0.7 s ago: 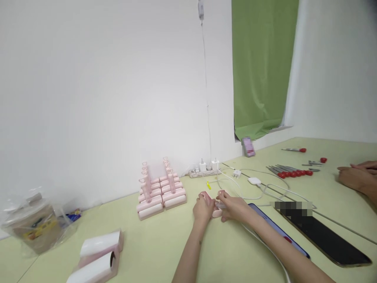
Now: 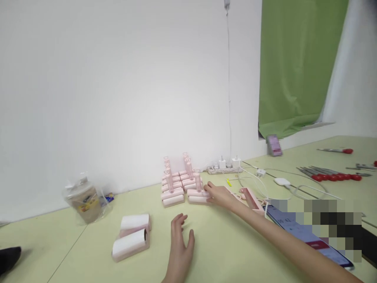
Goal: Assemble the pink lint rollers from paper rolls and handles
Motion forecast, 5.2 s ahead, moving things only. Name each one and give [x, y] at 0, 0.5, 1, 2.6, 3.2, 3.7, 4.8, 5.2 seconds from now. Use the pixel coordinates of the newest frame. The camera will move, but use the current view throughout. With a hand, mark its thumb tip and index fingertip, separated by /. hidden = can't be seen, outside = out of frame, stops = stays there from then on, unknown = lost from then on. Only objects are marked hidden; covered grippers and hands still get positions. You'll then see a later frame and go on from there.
clear-handled screwdriver: [205, 193] [213, 229] [248, 280] [237, 277] [237, 242] [232, 235] [221, 227] [223, 228]
pink roller frame: [199, 194] [204, 240] [212, 247] [212, 260] [226, 253] stops
white paper roll: [199, 200] [206, 250] [198, 235] [201, 259] [187, 233] [184, 241] [178, 243] [180, 245]
translucent pink roller cover: [199, 203] [207, 255] [192, 226] stops
clear handle tube: [198, 184] [204, 225] [244, 268] hidden hidden hidden hidden hidden
pink loop cap: [197, 174] [204, 207] outside hidden hidden hidden hidden hidden
left hand: [192, 232]/[188, 219] [202, 256]/[192, 231] [176, 231]/[173, 218] [216, 260]/[210, 248] [198, 219]/[190, 218] [195, 226]/[192, 225] [190, 227]/[184, 230] [191, 229]/[188, 233]
right hand: [208, 199]/[206, 193] [207, 240]/[208, 228] [232, 263]/[222, 253] [223, 260]/[216, 264] [227, 233]/[222, 238] [209, 225]/[204, 234] [201, 219]/[199, 227] [202, 222]/[200, 231]

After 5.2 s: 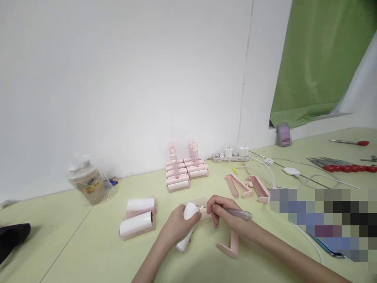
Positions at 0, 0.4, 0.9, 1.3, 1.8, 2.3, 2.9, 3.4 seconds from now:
clear-handled screwdriver: [234, 212] [233, 214] [232, 194] [214, 167] [191, 167] [194, 183] [199, 205] [234, 177]
white paper roll: [187, 226] [187, 227] [184, 220] [198, 185] [190, 183] [191, 182] [185, 181] [198, 205]
left hand: [199, 212]/[194, 216] [199, 214]/[194, 216] [197, 207]/[191, 210] [204, 184]/[198, 174] [198, 180]/[189, 173] [199, 181]/[190, 172] [188, 175]/[176, 169] [203, 203]/[200, 193]
right hand: [211, 206]/[209, 214] [212, 208]/[210, 216] [215, 185]/[218, 192] [200, 163]/[203, 170] [196, 189]/[195, 165] [196, 207]/[191, 165] [189, 202]/[185, 190] [227, 159]/[222, 161]

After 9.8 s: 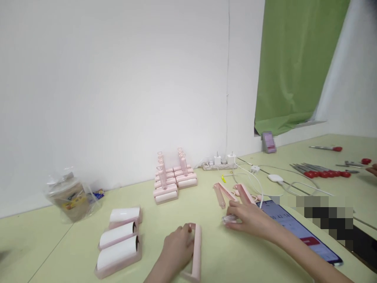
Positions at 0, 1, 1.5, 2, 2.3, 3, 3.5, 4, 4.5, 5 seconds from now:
clear-handled screwdriver: [230, 220] [227, 205] [226, 202] [224, 197] [223, 193] [230, 240] [212, 277] [220, 276] [227, 275] [233, 281]
pink roller frame: [196, 252] [221, 204] [224, 206] stops
pink roller frame: [166, 190] [166, 190] [165, 193] [195, 227] [187, 193] [199, 281] outside [190, 256] [204, 271] [204, 271]
white paper roll: [166, 197] [166, 197] [165, 200] [197, 237] [184, 199] outside outside [183, 281] [171, 277] outside
translucent pink roller cover: [167, 200] [167, 200] [165, 204] [198, 243] [187, 214] [184, 215] stops
clear handle tube: [163, 180] [163, 180] [163, 183] [184, 185] [213, 186] outside hidden hidden hidden hidden
pink loop cap: hidden [161, 170] [162, 170] [193, 174] [233, 180] hidden hidden hidden hidden hidden
pink round end cap: hidden hidden hidden hidden hidden hidden hidden hidden [170, 241] [181, 253]
left hand: [190, 243]/[192, 231] [225, 203]/[215, 194] [203, 236]/[191, 217] [192, 238]/[181, 215] [182, 217]/[168, 201] [198, 268]/[196, 258] [202, 272]/[196, 262] [201, 270]/[186, 254] [183, 247]/[176, 241] [177, 247]/[187, 254]
right hand: [230, 222]/[232, 223] [228, 202]/[228, 203] [173, 198]/[173, 190] unknown

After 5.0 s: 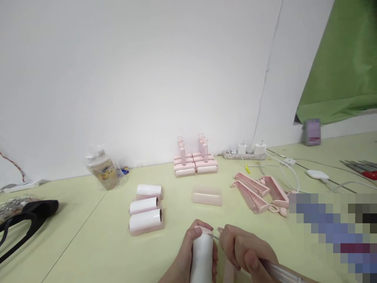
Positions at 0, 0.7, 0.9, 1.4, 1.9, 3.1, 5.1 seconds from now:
clear-handled screwdriver: [272, 269] [265, 244] [227, 221] [200, 220] [244, 162] [243, 153] hidden
white paper roll: [202, 256] [209, 260] [200, 252] [183, 236] [209, 180] [214, 192] [174, 185]
pink round end cap: [204, 230] [211, 226] [200, 220] hidden hidden hidden hidden
left hand: [200, 224]/[209, 231] [202, 227]/[220, 243] [199, 221]/[216, 241] [178, 209]/[186, 210] [218, 184]/[214, 173] [224, 196]/[225, 180] unknown
right hand: [252, 260]/[249, 274] [238, 226]/[240, 240] [215, 208]/[215, 214] [202, 219]/[195, 216] [253, 147]/[230, 154] [240, 149]/[232, 146] unknown

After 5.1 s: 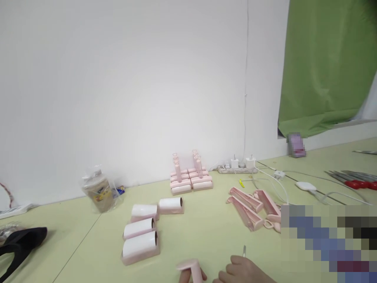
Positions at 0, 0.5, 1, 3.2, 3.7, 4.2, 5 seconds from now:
clear-handled screwdriver: hidden hidden [279, 269] hidden hidden [255, 188] [202, 176]
pink roller frame: hidden hidden [210, 259] [237, 218] stops
clear handle tube: hidden hidden [265, 252] hidden hidden [196, 271] [235, 223]

